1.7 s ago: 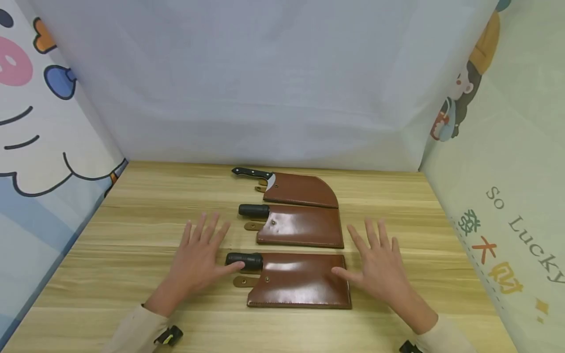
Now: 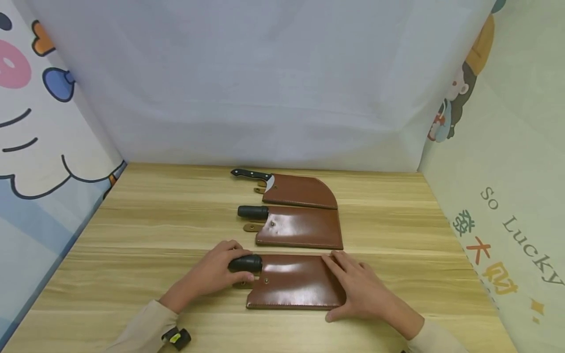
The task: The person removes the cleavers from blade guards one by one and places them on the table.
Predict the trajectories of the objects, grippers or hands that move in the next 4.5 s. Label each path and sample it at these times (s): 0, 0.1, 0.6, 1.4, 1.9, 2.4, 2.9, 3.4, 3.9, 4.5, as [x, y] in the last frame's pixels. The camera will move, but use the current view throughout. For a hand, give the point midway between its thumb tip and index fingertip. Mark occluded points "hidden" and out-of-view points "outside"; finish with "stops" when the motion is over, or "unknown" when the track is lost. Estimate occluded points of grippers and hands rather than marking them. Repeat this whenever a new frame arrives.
large black cleaver: [249, 263] [249, 263] [249, 263] [249, 255] [248, 250] [246, 250] [247, 250] [250, 254] [249, 257] [246, 259]
large rectangular brown leather sheath: [299, 282] [299, 282] [299, 284] [300, 276] [298, 273] [297, 270] [299, 270] [303, 271] [306, 272] [311, 273]
left hand: [253, 260] [253, 260] [252, 259] [252, 253] [250, 248] [248, 247] [248, 247] [239, 246] [233, 245] [228, 243]

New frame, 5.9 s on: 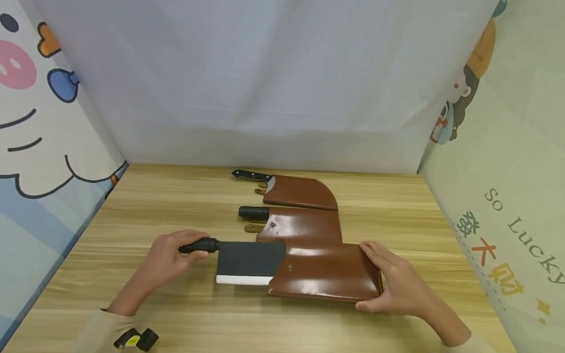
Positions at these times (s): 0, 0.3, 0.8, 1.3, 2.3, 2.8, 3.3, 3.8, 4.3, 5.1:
large black cleaver: [239, 260] [238, 259] [233, 256] [220, 258] [223, 279] [224, 281] stops
large rectangular brown leather sheath: [326, 272] [329, 271] [338, 269] [347, 274] [349, 286] [348, 289] stops
left hand: [211, 241] [207, 240] [197, 238] [186, 240] [192, 257] [193, 259] [193, 262] [194, 259] [207, 230] [250, 211]
right hand: [350, 268] [353, 267] [362, 268] [371, 272] [374, 283] [373, 285] [370, 286] [367, 285] [358, 257] [325, 228]

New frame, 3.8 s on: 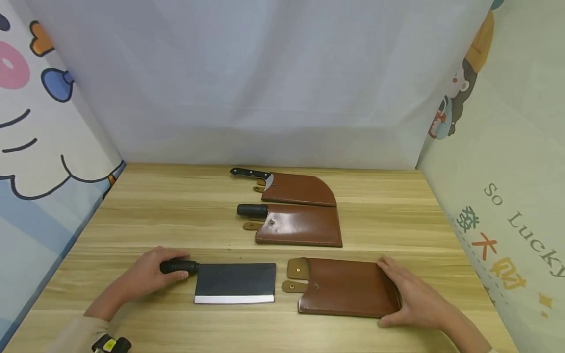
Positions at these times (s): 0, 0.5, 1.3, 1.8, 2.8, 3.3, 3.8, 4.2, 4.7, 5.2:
left hand: [193, 258] [206, 229] [249, 209] [256, 208] stops
right hand: [367, 282] [358, 254] [324, 225] [316, 224] [316, 225] [317, 226] [320, 224] stops

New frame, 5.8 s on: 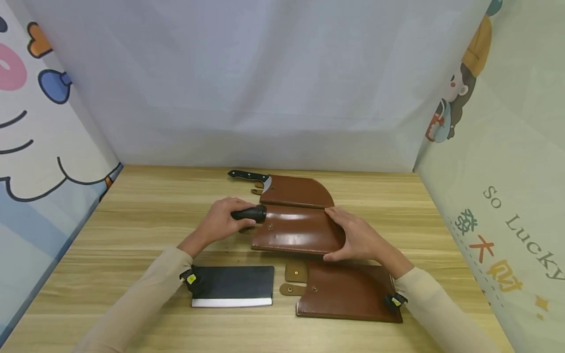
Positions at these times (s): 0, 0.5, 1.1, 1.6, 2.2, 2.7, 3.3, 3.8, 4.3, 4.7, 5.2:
smaller black cleaver: [252, 213] [253, 214] [256, 216] [258, 218] [255, 218] [252, 219] [247, 215] [245, 214] [241, 213] [239, 212] [232, 210]
smaller rectangular brown leather sheath: [299, 229] [301, 231] [304, 234] [305, 233] [307, 231] [310, 231] [314, 226] [318, 225] [322, 225] [326, 225] [336, 225]
left hand: [255, 213] [251, 213] [248, 212] [245, 211] [240, 210] [236, 208] [228, 202] [221, 200] [212, 198] [207, 197] [197, 195]
right hand: [319, 229] [321, 230] [323, 232] [324, 230] [325, 228] [328, 228] [330, 224] [335, 224] [339, 224] [343, 224] [354, 225]

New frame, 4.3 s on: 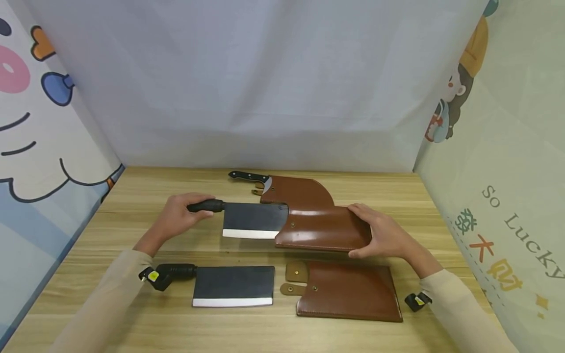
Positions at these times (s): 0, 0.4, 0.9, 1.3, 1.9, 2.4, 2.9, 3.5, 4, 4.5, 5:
smaller black cleaver: [244, 218] [242, 217] [235, 216] [231, 223] [228, 232] [229, 234] stops
smaller rectangular brown leather sheath: [324, 228] [329, 227] [337, 227] [341, 231] [341, 234] [341, 236] stops
left hand: [215, 204] [210, 203] [200, 202] [197, 208] [197, 215] [198, 218] [199, 223] [202, 215] [221, 189] [230, 177] [235, 174]
right hand: [341, 227] [345, 227] [356, 227] [359, 231] [359, 232] [357, 232] [354, 234] [355, 227] [339, 209] [321, 198] [314, 197]

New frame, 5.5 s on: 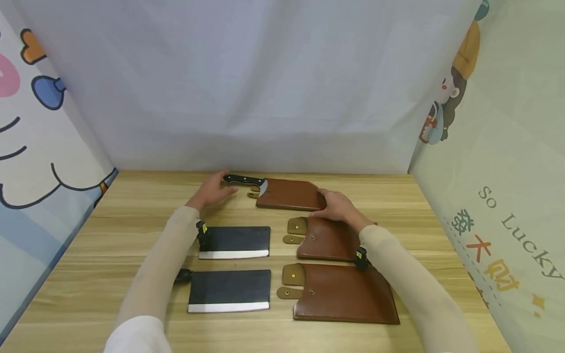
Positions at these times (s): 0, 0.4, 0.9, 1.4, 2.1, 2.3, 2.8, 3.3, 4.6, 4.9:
silver cleaver with riveted handle: [249, 180] [250, 183] [251, 184] [249, 184] [247, 188] [247, 190] [250, 192] [252, 191] [246, 195] [245, 195]
curved brown leather sheath: [292, 195] [295, 196] [298, 195] [298, 196] [297, 201] [297, 204] [299, 204] [300, 202] [311, 200] [314, 200]
left hand: [234, 178] [233, 180] [236, 182] [238, 183] [235, 188] [235, 189] [233, 190] [230, 189] [214, 187] [210, 187]
right hand: [309, 199] [311, 198] [315, 197] [317, 198] [315, 205] [316, 207] [319, 206] [321, 205] [330, 205] [333, 205]

